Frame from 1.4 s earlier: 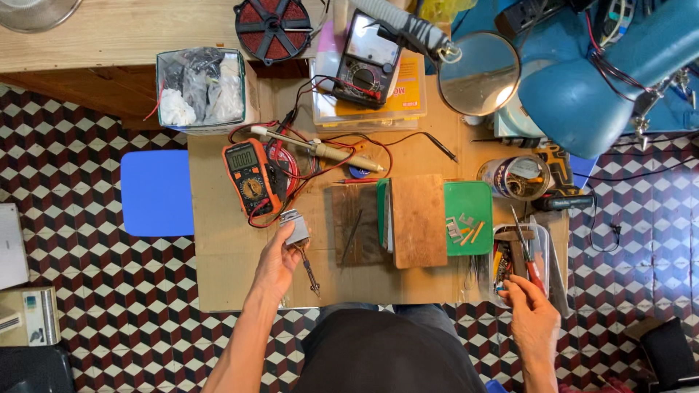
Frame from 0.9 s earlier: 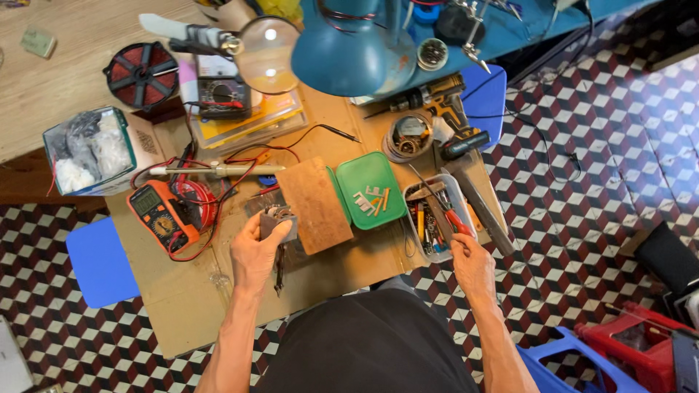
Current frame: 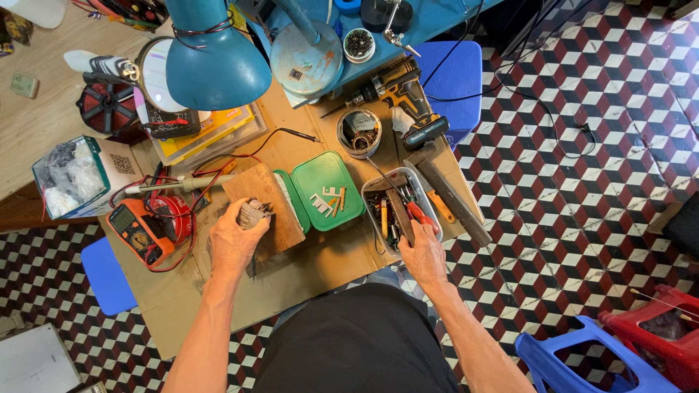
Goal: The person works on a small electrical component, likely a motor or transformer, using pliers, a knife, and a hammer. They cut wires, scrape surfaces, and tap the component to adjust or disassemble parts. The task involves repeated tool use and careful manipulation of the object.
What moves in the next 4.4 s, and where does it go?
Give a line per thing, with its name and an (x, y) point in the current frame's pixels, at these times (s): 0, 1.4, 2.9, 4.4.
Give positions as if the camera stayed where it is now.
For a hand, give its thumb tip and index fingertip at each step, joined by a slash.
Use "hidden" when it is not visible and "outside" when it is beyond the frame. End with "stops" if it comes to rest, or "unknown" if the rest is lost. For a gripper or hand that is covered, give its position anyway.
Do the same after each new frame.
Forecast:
red and black long-nose pliers: hidden (409, 203) (411, 194) (319, 230)
small wooden-handled hammer: (399, 210) (429, 178) (428, 178) hidden
right hand: (402, 236)/(409, 223) (430, 211)/(448, 179) (406, 201)/(412, 207) (306, 241)/(309, 247)

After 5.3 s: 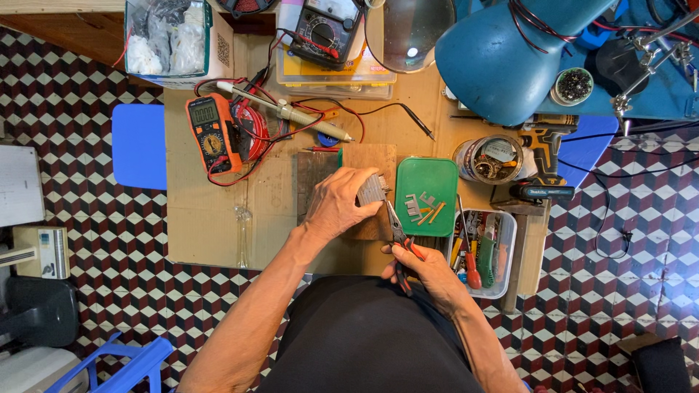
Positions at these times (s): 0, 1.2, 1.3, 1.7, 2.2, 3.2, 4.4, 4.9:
small metal transformer with cord: (371, 190) (372, 190) (372, 190) (373, 189) (373, 189) (354, 172) (382, 197) (380, 198)
red and black long-nose pliers: (401, 242) (401, 240) (401, 240) (401, 239) (400, 238) (413, 240) (447, 235) (444, 237)
left hand: (377, 203)/(374, 171) (376, 203)/(374, 169) (376, 204)/(374, 170) (376, 205)/(374, 169) (376, 205)/(374, 167) (367, 188)/(359, 163) (365, 178)/(396, 189) (359, 178)/(401, 191)
right hand: (398, 247)/(385, 252) (400, 241)/(396, 260) (399, 240)/(395, 260) (396, 240)/(394, 259) (395, 238)/(392, 259) (409, 250)/(401, 268) (441, 249)/(428, 260) (438, 252)/(423, 259)

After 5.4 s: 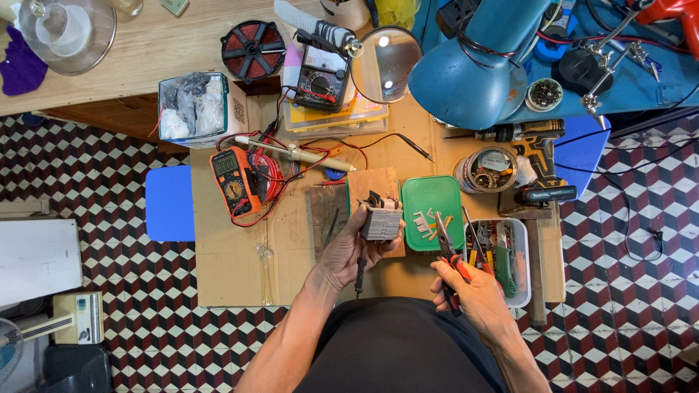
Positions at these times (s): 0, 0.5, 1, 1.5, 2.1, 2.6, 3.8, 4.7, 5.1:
small metal transformer with cord: (381, 221) (369, 222) (367, 219) (369, 222) (365, 212) (293, 207) (385, 203) (360, 211) (364, 213)
red and black long-nose pliers: (448, 252) (478, 264) (498, 260) stops
orange-handled knife: hidden hidden hidden hidden hidden hidden hidden (502, 264) (518, 284)
left hand: (359, 206)/(394, 210) (372, 228)/(379, 208) (376, 235)/(372, 211) (383, 246)/(375, 208) (374, 236)/(367, 202) (304, 215)/(291, 199) (395, 205)/(392, 196) (364, 206)/(364, 200) (369, 210)/(369, 202)
right hand: (441, 266)/(437, 287) (468, 277)/(480, 280) (492, 265)/(513, 254) (482, 253)/(485, 243) (471, 263)/(467, 263) (471, 252)/(465, 256) (513, 292)/(515, 288) (510, 294)/(504, 291) (498, 283)/(492, 286)

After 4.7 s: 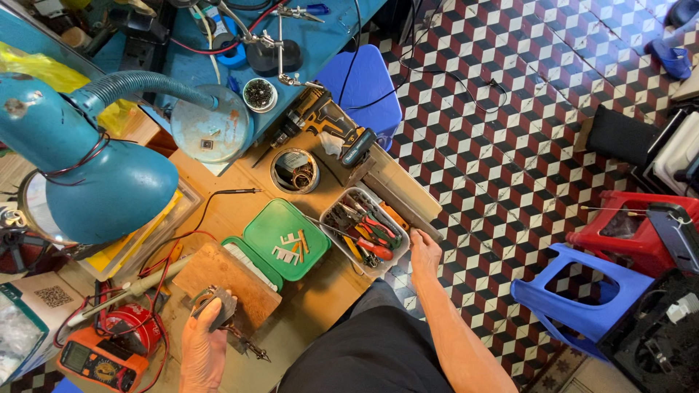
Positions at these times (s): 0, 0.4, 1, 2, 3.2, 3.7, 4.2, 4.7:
small metal transformer with cord: (215, 307) (220, 305) (225, 292) (183, 372) (172, 379) stops
orange-handled knife: (391, 212) (410, 219) (444, 231) (250, 321) (214, 382) stops
left hand: (211, 302)/(215, 292) (218, 302)/(221, 289) (225, 287)/(222, 272) outside/(187, 338) outside/(183, 344) outside/(180, 357) outside/(185, 363) outside/(187, 362)
right hand: (413, 230)/(411, 229) (406, 223)/(407, 227) (469, 257)/(472, 257) (256, 343)/(245, 325) (220, 385)/(201, 359) (226, 386)/(212, 363) (226, 384)/(219, 372) (223, 385)/(214, 373)

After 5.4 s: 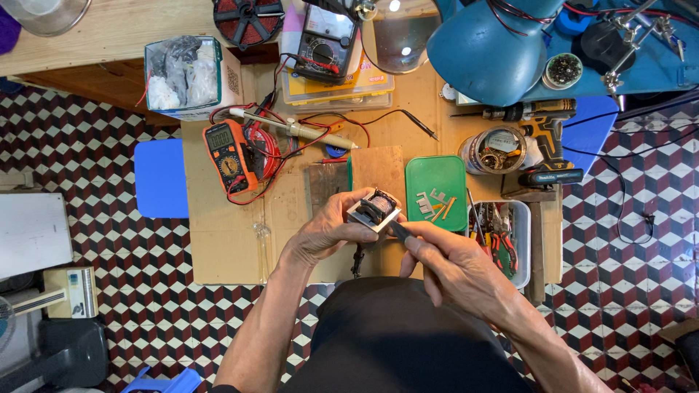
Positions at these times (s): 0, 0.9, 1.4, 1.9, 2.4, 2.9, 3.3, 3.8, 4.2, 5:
small metal transformer with cord: (375, 211) (376, 217) (380, 224) (383, 225) (386, 223) (387, 226) (393, 232) (392, 233) (392, 233) (375, 211)
orange-handled knife: (412, 241) (413, 242) (439, 272) (415, 246) (418, 243) (420, 246) (423, 248) (430, 254) (445, 263) (422, 240)
left hand: (376, 239)/(392, 207) (379, 253)/(393, 212) (380, 259)/(397, 219) (383, 257)/(397, 224) (388, 254)/(398, 221) (391, 256)/(401, 223) (396, 263)/(406, 227) (393, 262)/(405, 229) (394, 263)/(406, 230) (366, 202)/(387, 207)
right hand: (419, 244)/(395, 229) (418, 240)/(393, 230) (416, 245)/(392, 248) (420, 251)/(403, 240) (418, 252)/(409, 237) (422, 255)/(411, 238) (429, 257)/(412, 246) (428, 264)/(419, 243) (429, 267)/(421, 242) (407, 218)/(396, 228)

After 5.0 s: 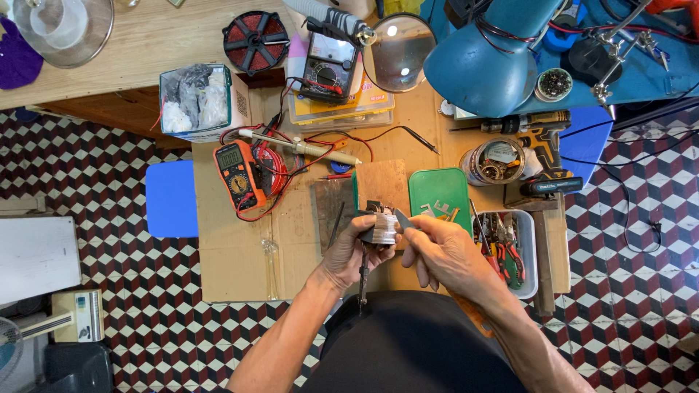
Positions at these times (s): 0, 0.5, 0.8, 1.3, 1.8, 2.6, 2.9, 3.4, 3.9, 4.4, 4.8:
orange-handled knife: (426, 251) (423, 230) (421, 224) (422, 224) (424, 224) (431, 266) (429, 259) stops
left hand: (370, 217)/(390, 221) (364, 211)/(391, 213) (371, 211)/(394, 215) (377, 211)/(403, 214) (380, 219)/(400, 216) (396, 229)/(381, 202) (400, 233)/(373, 201) (401, 237)/(372, 195) (403, 241)/(376, 200) stops
right hand: (411, 230)/(401, 240) (416, 219)/(401, 225) (417, 219)/(404, 214) (416, 218)/(404, 218) (418, 217)/(405, 218) (409, 226)/(400, 228) (408, 222)/(401, 220) (407, 225)/(403, 232) stops

